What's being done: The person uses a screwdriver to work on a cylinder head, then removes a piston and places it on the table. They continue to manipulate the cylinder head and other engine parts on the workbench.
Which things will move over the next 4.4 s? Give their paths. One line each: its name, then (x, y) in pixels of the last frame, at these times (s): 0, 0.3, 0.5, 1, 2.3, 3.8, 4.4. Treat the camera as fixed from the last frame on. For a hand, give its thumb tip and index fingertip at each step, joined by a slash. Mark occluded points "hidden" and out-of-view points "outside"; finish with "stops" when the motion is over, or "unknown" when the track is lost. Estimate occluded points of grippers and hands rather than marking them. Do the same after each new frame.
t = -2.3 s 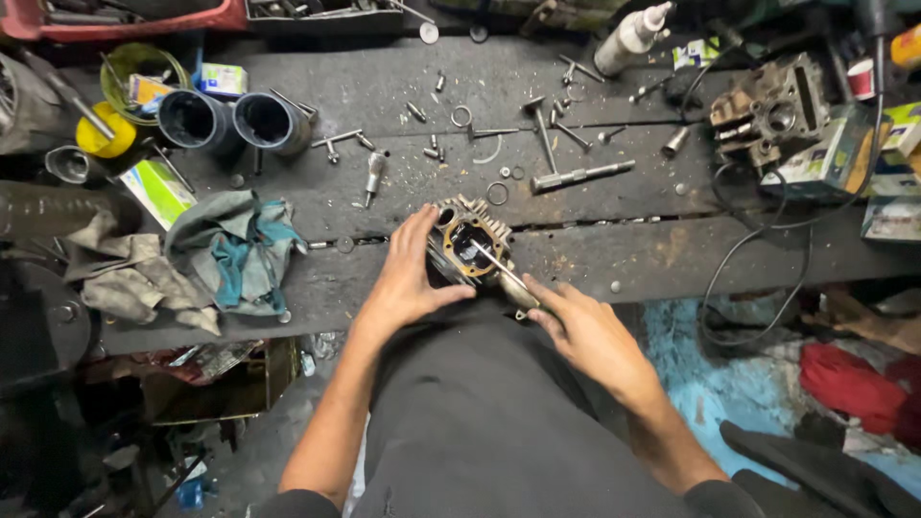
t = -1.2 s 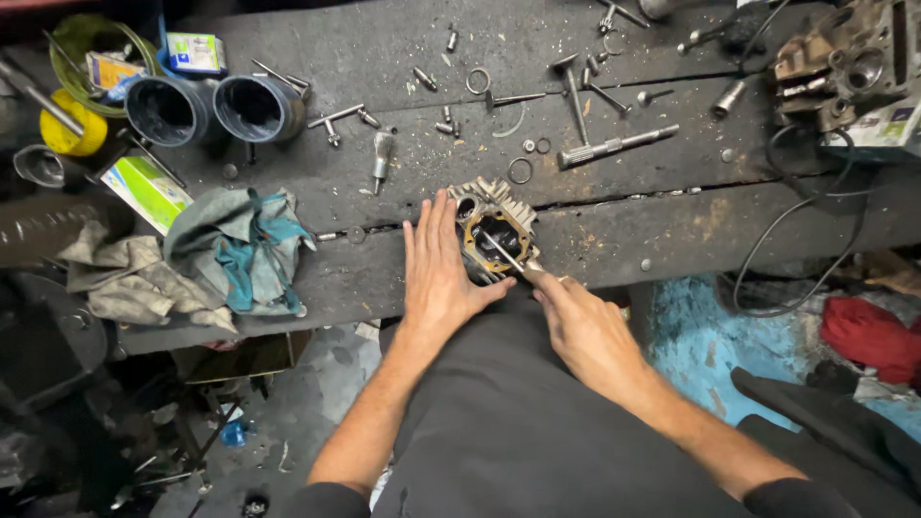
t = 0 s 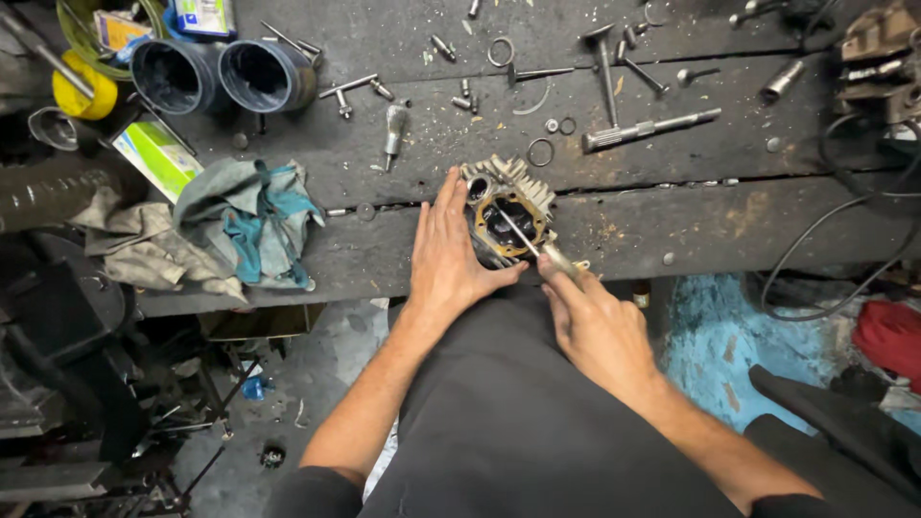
finned cylinder head with intake pipe: (507, 216) (509, 216) (512, 214) (510, 214) (512, 218) (487, 217) (496, 215)
green-handled screwdriver: (541, 259) (540, 262) (540, 262) (551, 261) (679, 229) (546, 284) (545, 265)
left hand: (521, 269)/(457, 180) (523, 268)/(458, 177) (520, 268)/(461, 175) (524, 266)/(458, 177) (464, 272)/(488, 172) (505, 273)/(448, 188) (522, 265)/(450, 194)
right hand: (549, 296)/(542, 259) (546, 298)/(538, 263) (535, 269)/(536, 246) (559, 290)/(554, 260) (700, 251)/(688, 236) (551, 306)/(557, 284) (548, 288)/(562, 278)

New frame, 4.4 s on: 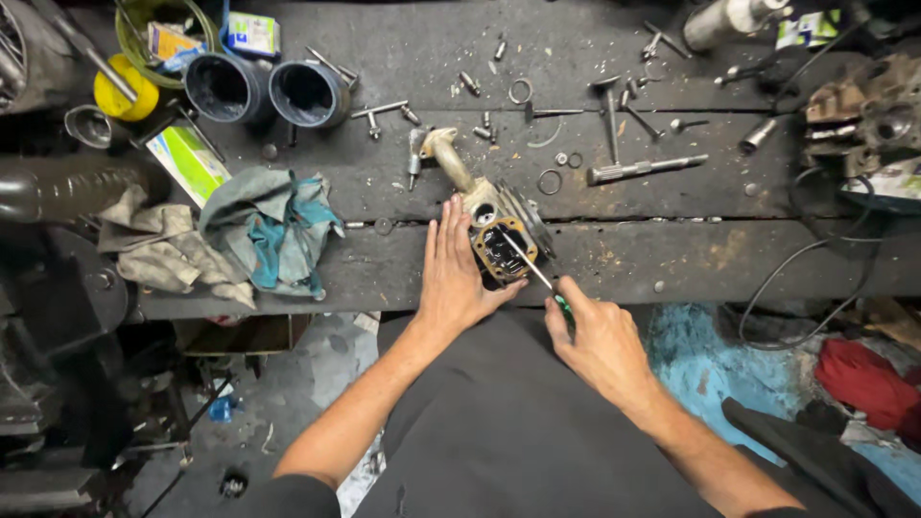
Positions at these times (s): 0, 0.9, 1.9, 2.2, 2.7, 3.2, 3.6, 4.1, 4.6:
finned cylinder head with intake pipe: (502, 236) (505, 235) (495, 220) (496, 217) (500, 219) (498, 223) (497, 226) (541, 229) (492, 221)
green-handled screwdriver: (547, 283) (548, 296) (529, 273) (532, 272) (529, 288) (529, 271) (557, 312) (668, 170) (640, 96)
left hand: (522, 284)/(462, 215) (508, 295)/(462, 203) (505, 279)/(457, 192) (508, 278)/(458, 190) (508, 281)/(461, 189) (511, 285)/(461, 192) (448, 181)/(413, 145) (521, 318)/(541, 297) (443, 313)/(401, 274)
right hand: (549, 305)/(562, 296) (555, 325)/(555, 298) (534, 304)/(531, 279) (538, 299)/(536, 277) (528, 306)/(525, 287) (534, 295)/(533, 265) (572, 340)/(573, 321) (680, 214)/(697, 182) outside

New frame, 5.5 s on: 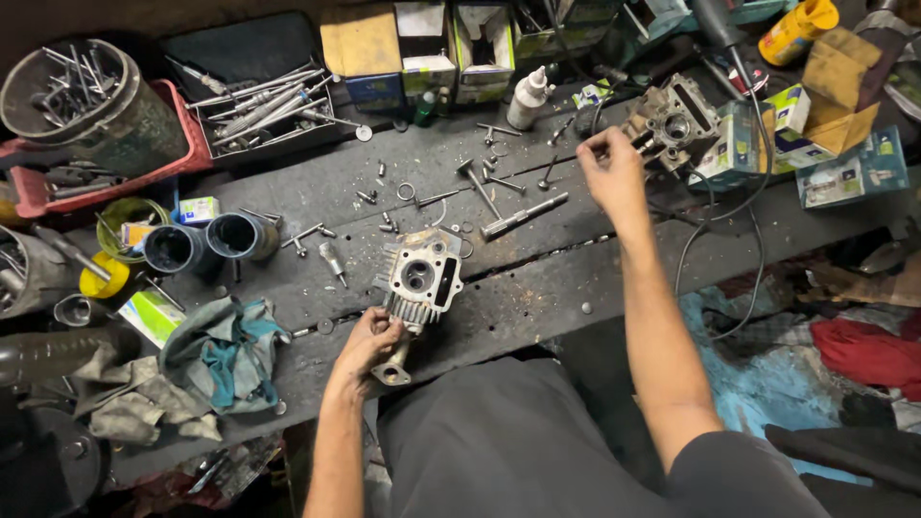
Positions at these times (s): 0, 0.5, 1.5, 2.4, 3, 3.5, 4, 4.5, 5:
small engine valve: (547, 176) (547, 165) (421, 251) hidden hidden hidden hidden hidden hidden
left hand: (402, 323)/(396, 316) (406, 320)/(411, 302) (403, 311)/(402, 300) (404, 313)/(406, 293) (403, 308)/(398, 308) (404, 310)/(394, 312) (407, 309)/(394, 311) (404, 310)/(391, 316) (407, 310)/(398, 306)
right hand: (578, 148)/(588, 149) (543, 178)/(549, 164) (413, 252)/(421, 241) (406, 269)/(412, 262) (421, 282)/(410, 253) (422, 281)/(409, 256) (423, 287)/(410, 267) (419, 288)/(413, 251) (418, 280)/(406, 258)

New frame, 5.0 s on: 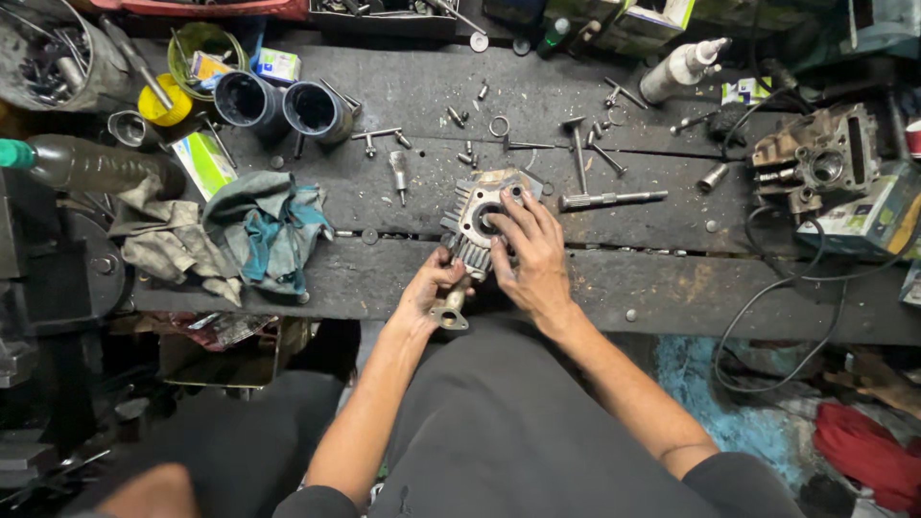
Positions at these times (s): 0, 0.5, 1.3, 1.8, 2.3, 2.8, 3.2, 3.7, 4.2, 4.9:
right hand: (496, 243)/(494, 217) (490, 250)/(492, 218) (491, 238)/(494, 216) (493, 235)/(498, 217) (495, 235)/(498, 217) (492, 235)/(499, 212) (481, 225)/(490, 207) (516, 187)/(528, 166) (492, 217)/(507, 211) (491, 241)/(491, 224)

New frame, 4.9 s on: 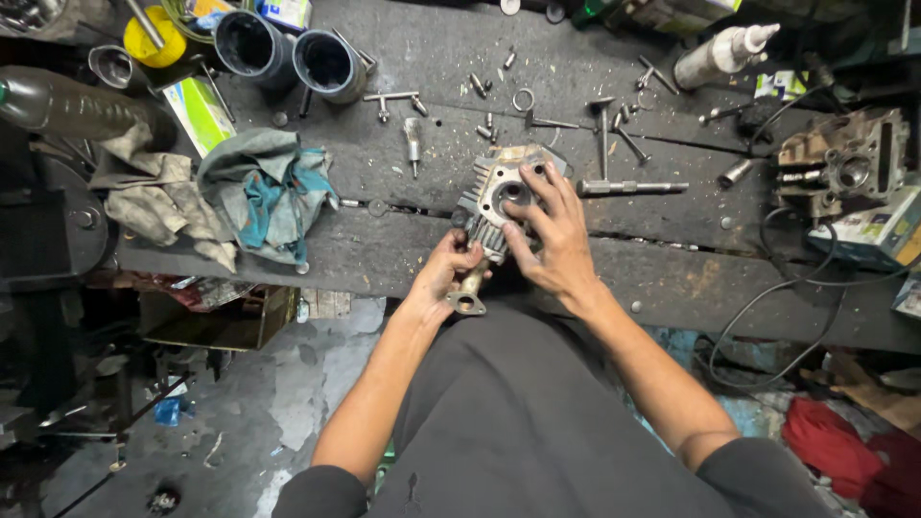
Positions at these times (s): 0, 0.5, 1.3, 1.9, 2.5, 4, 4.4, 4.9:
small engine valve: hidden hidden hidden hidden hidden hidden (602, 144) (514, 192)
right hand: (509, 226)/(511, 208) (512, 224)/(514, 204) (509, 230)/(512, 207) (513, 222)/(515, 200) (507, 226)/(519, 211) (510, 204)/(530, 181) (643, 135)/(666, 114) (516, 197)/(534, 191)

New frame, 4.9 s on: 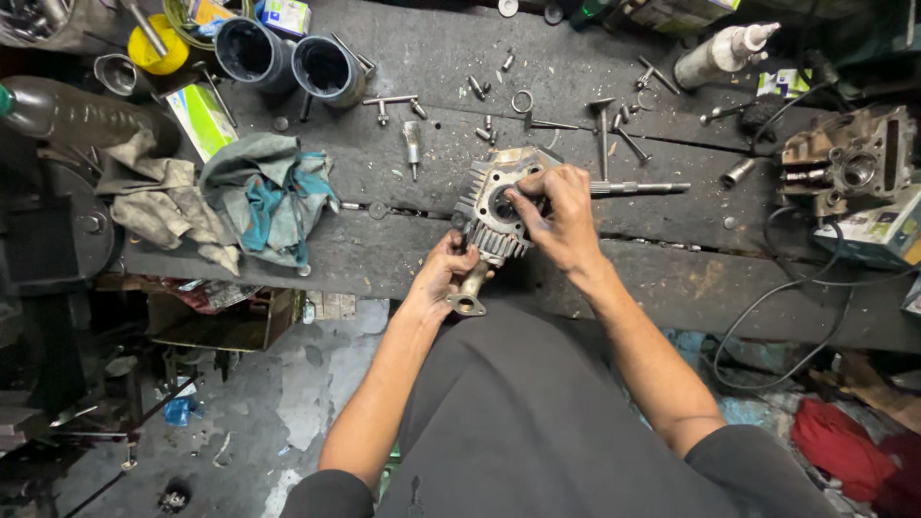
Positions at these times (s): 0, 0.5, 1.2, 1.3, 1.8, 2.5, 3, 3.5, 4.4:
right hand: (513, 199)/(530, 193) (507, 205)/(524, 199) (513, 223)/(516, 199) (512, 221)/(513, 198) (508, 220)/(511, 198) (510, 212)/(515, 193) stops

